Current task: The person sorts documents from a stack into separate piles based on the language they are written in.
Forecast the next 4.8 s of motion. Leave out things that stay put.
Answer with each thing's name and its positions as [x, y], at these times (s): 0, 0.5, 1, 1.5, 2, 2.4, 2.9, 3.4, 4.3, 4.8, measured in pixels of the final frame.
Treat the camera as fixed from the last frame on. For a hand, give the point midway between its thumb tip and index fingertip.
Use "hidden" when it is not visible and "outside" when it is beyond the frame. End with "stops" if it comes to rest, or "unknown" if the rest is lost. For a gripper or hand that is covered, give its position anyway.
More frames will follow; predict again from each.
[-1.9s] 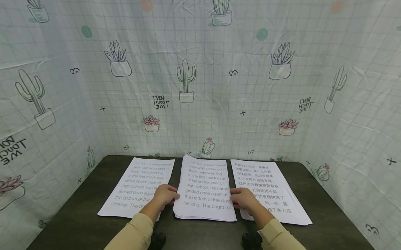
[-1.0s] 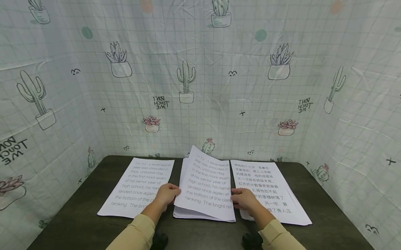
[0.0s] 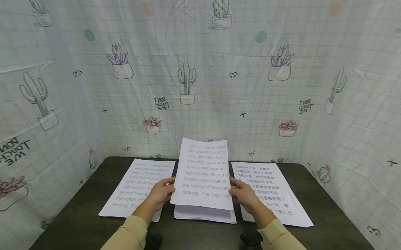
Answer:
white sheet with English text: [203, 172] [188, 171] [175, 171] [163, 173] [151, 176] [147, 179] [145, 184] stops
left hand: [183, 183] [168, 183] [154, 184] [142, 187] [128, 189] [123, 191] [119, 193] [118, 194] [116, 191] [136, 186]
right hand: [236, 184] [221, 183] [207, 183] [196, 184] [183, 187] [178, 189] [174, 192] [172, 195] [174, 191] [186, 186]

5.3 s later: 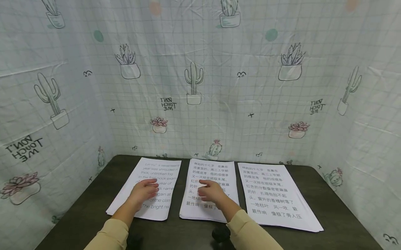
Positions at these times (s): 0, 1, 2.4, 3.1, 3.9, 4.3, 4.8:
white sheet with large Chinese text: [211, 189] [211, 189] [211, 189] [211, 188] [213, 182] [213, 177] [213, 174]
left hand: [165, 184] [192, 183] [193, 192] [192, 193] [193, 190] [194, 187] [193, 187]
right hand: [205, 184] [236, 184] [245, 195] [243, 196] [244, 194] [244, 190] [245, 188]

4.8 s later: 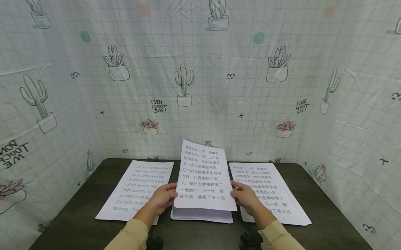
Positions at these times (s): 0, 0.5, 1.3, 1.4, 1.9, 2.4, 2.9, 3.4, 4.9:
white sheet with large Chinese text: [205, 175] [214, 174] [233, 175] [236, 175] [248, 178] [258, 183] [263, 187] [264, 190] [262, 192]
left hand: [186, 188] [195, 187] [213, 188] [216, 188] [228, 191] [240, 194] [246, 198] [247, 201] [236, 193]
right hand: [237, 187] [247, 186] [267, 189] [270, 189] [284, 191] [296, 195] [302, 198] [302, 199] [299, 192]

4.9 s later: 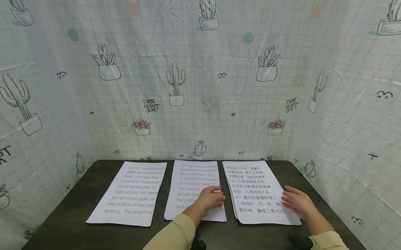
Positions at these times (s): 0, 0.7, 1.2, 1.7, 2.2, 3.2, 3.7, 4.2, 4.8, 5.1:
white sheet with English text: [195, 189] [195, 189] [195, 189] [195, 189] [195, 189] [197, 189] [198, 186] [198, 179] [197, 173] [191, 172]
left hand: [229, 191] [202, 184] [186, 182] [176, 183] [175, 188] [178, 196] [178, 196] [180, 191] [180, 187] [172, 187]
right hand: [290, 188] [263, 184] [246, 181] [233, 182] [232, 188] [229, 195] [229, 197] [230, 194] [231, 187] [225, 186]

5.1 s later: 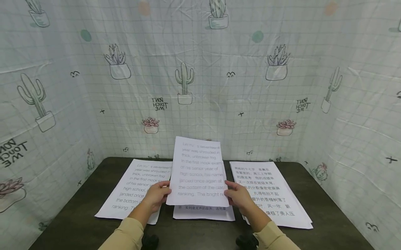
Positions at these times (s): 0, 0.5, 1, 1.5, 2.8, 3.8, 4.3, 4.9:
white sheet with English text: [198, 171] [180, 171] [166, 172] [156, 173] [144, 182] [144, 188] stops
left hand: [179, 185] [161, 185] [146, 187] [135, 188] [121, 193] [119, 197] [118, 195] [120, 190]
right hand: [231, 187] [214, 185] [200, 187] [189, 188] [174, 196] [172, 199] [171, 200] [176, 194]

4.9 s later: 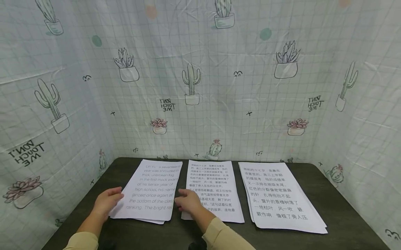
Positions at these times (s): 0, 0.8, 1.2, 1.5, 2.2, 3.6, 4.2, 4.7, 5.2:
white sheet with small dense Chinese text: [211, 189] [211, 189] [211, 189] [211, 189] [211, 189] [211, 190] [211, 188] [212, 186] [211, 180]
left hand: [130, 190] [152, 184] [169, 185] [179, 186] [195, 184] [193, 197] [191, 196] [193, 193] [192, 191]
right hand: [184, 194] [201, 189] [213, 188] [219, 189] [238, 186] [244, 198] [244, 198] [243, 198] [244, 195]

